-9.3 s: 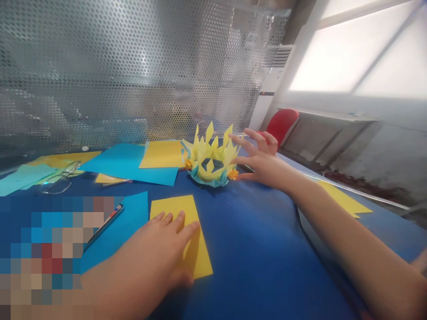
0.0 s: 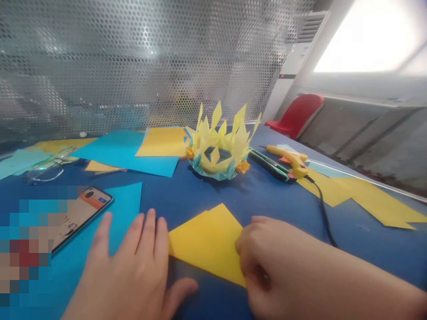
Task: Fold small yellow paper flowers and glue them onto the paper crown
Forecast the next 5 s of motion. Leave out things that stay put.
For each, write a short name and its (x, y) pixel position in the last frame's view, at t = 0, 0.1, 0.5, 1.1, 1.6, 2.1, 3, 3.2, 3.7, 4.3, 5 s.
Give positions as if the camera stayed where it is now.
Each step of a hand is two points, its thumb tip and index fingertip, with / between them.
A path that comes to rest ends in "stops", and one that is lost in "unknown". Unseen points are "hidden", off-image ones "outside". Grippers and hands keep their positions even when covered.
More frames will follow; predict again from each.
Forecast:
yellow paper sheet: (212, 243) (211, 242) (195, 240) (208, 257) (188, 239) (200, 194) (195, 203) (192, 190) (189, 196) (190, 196) (189, 211)
right hand: (259, 280)/(272, 293) (243, 281)/(261, 292) (210, 265)/(211, 256) (214, 207)/(210, 196) (216, 234)/(191, 226) (219, 199)/(209, 187) (209, 222)/(212, 215) (208, 214)/(211, 210) (208, 209)/(214, 209) (208, 213)/(219, 195) (199, 230)/(206, 228)

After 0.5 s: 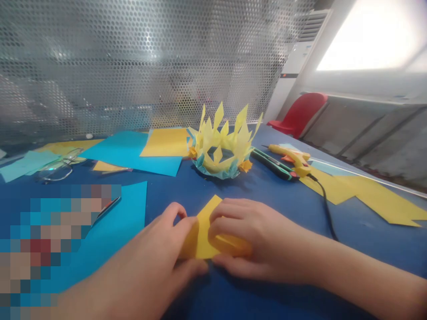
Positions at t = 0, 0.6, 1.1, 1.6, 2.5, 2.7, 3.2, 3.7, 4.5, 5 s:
yellow paper sheet: (204, 233) (217, 245) (197, 231) (209, 189) (204, 197) (201, 185) (197, 191) (198, 192) (198, 205) (202, 206)
left hand: (186, 251)/(197, 236) (193, 177)/(194, 175) (173, 194)/(173, 175) (181, 195)/(173, 172) (205, 206)/(202, 199) (191, 189)/(190, 187) (198, 196)/(191, 188) (196, 199)/(183, 190) (193, 198)/(201, 185) (203, 208)/(208, 182)
right hand: (218, 254)/(219, 247) (222, 200)/(217, 191) (223, 225)/(200, 218) (226, 193)/(216, 182) (218, 213)/(219, 208) (216, 206)/(218, 203) (216, 203)/(221, 203) (216, 206)/(225, 191) (208, 222)/(214, 221) (209, 225)/(213, 221)

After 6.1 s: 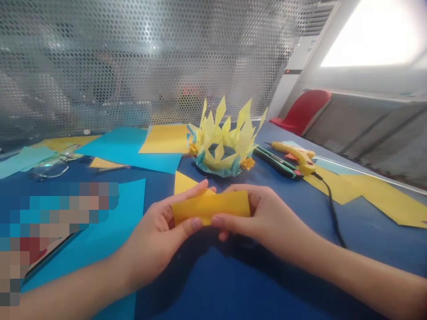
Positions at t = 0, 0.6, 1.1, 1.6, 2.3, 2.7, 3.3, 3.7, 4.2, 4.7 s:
yellow paper sheet: (209, 206) (206, 206) (207, 213) (190, 198) (196, 191) (222, 154) (197, 189) (214, 212) (232, 242) (240, 245)
left hand: (209, 213)/(207, 182) (213, 221)/(207, 190) (208, 225)/(203, 185) (198, 211)/(184, 177) (189, 203)/(168, 172) (180, 203)/(162, 171) (194, 207)/(186, 177) (201, 222)/(209, 192) (210, 228)/(205, 244) (202, 230)/(212, 240)
right hand: (206, 226)/(217, 214) (207, 230)/(213, 210) (213, 234)/(203, 194) (228, 201)/(229, 165) (223, 192)/(224, 163) (247, 160)/(250, 142) (228, 180)/(222, 158) (223, 227)/(206, 177) (234, 239)/(230, 212) (223, 225)/(213, 211)

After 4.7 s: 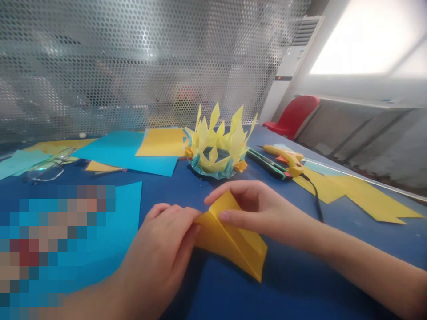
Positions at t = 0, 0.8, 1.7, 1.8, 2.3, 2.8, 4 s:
yellow paper sheet: (228, 236) (217, 260) (216, 248) (216, 246) (227, 231) stops
left hand: (196, 225)/(205, 234) (203, 233)/(202, 252) (206, 234)/(206, 237) (203, 231)/(205, 234) (203, 227)/(208, 238) (202, 231)/(209, 244) (199, 227)/(209, 237)
right hand: (213, 218)/(205, 207) (208, 240)/(212, 235) (210, 235)/(204, 225) (211, 235)/(205, 225) (212, 231)/(204, 228) (212, 236)/(208, 235) (220, 225)/(216, 234)

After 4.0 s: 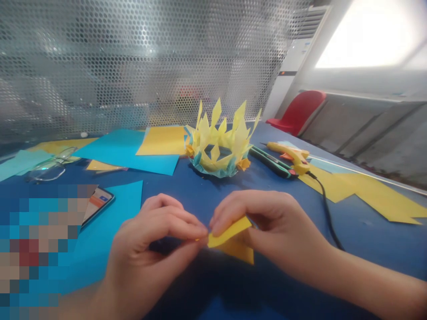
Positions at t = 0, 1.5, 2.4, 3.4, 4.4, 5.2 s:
yellow paper sheet: (230, 237) (217, 245) (221, 249) (217, 217) (220, 213) (222, 216)
left hand: (197, 230)/(207, 242) (202, 235)/(205, 249) (205, 233)/(208, 241) (208, 236)/(215, 224) (233, 283)/(223, 228) (231, 285)/(224, 234)
right hand: (220, 229)/(215, 240) (220, 231)/(211, 239) (221, 229)/(215, 241) (226, 205)/(219, 203) (230, 211)/(225, 216) (238, 213)/(226, 220)

